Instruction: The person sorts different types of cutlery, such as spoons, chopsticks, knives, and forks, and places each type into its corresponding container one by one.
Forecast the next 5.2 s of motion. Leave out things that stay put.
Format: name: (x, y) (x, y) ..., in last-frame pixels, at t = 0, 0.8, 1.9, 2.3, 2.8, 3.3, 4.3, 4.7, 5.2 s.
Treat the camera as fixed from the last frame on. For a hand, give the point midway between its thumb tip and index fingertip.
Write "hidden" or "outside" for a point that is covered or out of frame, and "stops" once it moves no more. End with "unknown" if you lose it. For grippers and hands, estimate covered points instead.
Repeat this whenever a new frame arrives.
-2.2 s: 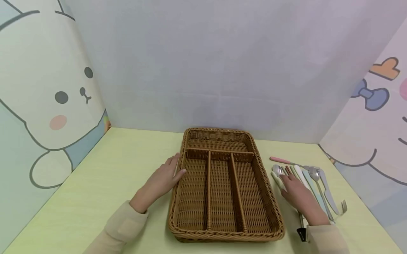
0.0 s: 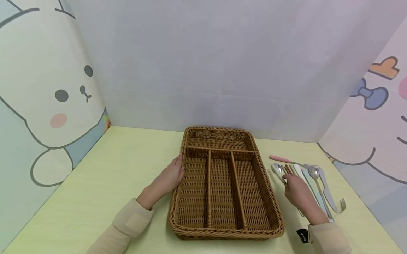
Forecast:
fork with pale green handle: (285, 185) (271, 175) (254, 180) (254, 185) (252, 189) (251, 189) (253, 193) stops
right hand: (289, 185) (275, 175) (257, 188) (257, 192) (253, 197) (254, 191) (276, 173) (285, 179) (289, 186)

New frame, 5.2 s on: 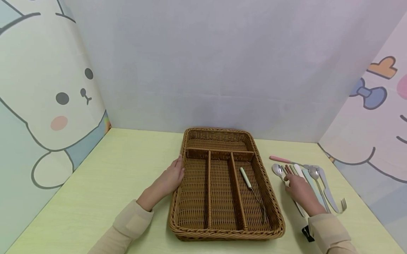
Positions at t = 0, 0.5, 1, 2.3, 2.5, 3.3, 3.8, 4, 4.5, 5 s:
long silver spoon: (285, 184) (286, 186) (285, 186) (286, 186) (286, 183) (274, 175) (257, 172) (249, 173) (235, 182) (231, 183)
right hand: (290, 186) (291, 187) (293, 191) (294, 193) (294, 190) (276, 178) (259, 175) (251, 176) (236, 185) (230, 186)

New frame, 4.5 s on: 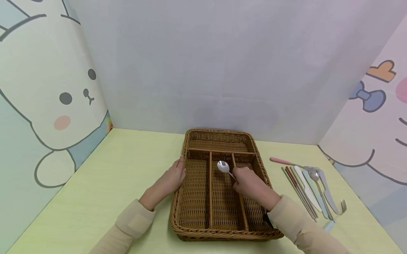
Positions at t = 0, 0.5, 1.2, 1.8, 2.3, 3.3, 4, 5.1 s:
long silver spoon: (237, 181) (232, 183) (225, 189) (226, 195) stops
right hand: (236, 186) (231, 186) (223, 197) (225, 200) (223, 189) (261, 168) (284, 172) (301, 189)

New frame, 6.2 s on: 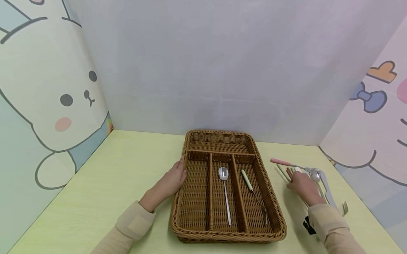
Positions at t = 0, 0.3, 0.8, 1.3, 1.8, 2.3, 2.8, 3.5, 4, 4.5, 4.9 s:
green-handled metal chopstick: (291, 182) (288, 178) (280, 166) (268, 156) (249, 149) (238, 147) (231, 148) (231, 151) hidden hidden hidden
right hand: (298, 189) (292, 184) (285, 173) (271, 161) (252, 152) (238, 150) (231, 149) (229, 153) (230, 154) (234, 151) (244, 147)

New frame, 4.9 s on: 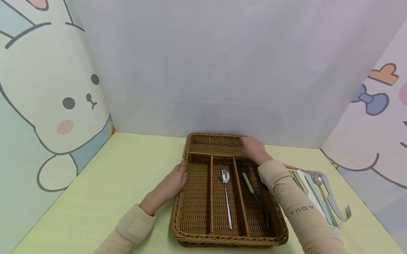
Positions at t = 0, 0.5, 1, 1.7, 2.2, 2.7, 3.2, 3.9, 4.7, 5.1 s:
red-brown-handled metal chopstick: (300, 189) (300, 189) (300, 189) (300, 189) (299, 190) (298, 190) (293, 181) (282, 167) (267, 157) (263, 154)
right hand: (245, 149) (265, 150) (280, 167) (295, 178) (294, 180) (289, 174) (291, 179) (279, 166) (254, 152) (245, 149)

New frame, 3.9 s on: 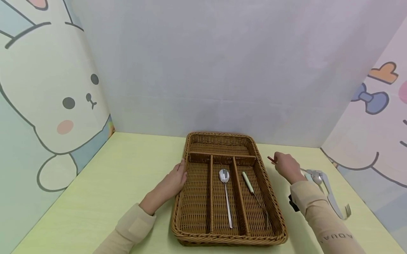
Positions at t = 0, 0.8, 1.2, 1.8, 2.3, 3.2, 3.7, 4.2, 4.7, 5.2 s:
red-brown-handled metal chopstick: (282, 166) (266, 156) (262, 153) (244, 148) (233, 150) (219, 153) hidden hidden hidden hidden
right hand: (278, 166) (254, 151) (244, 149) (228, 149) (219, 152) (219, 155) (218, 153) (220, 151) (228, 149) (249, 148)

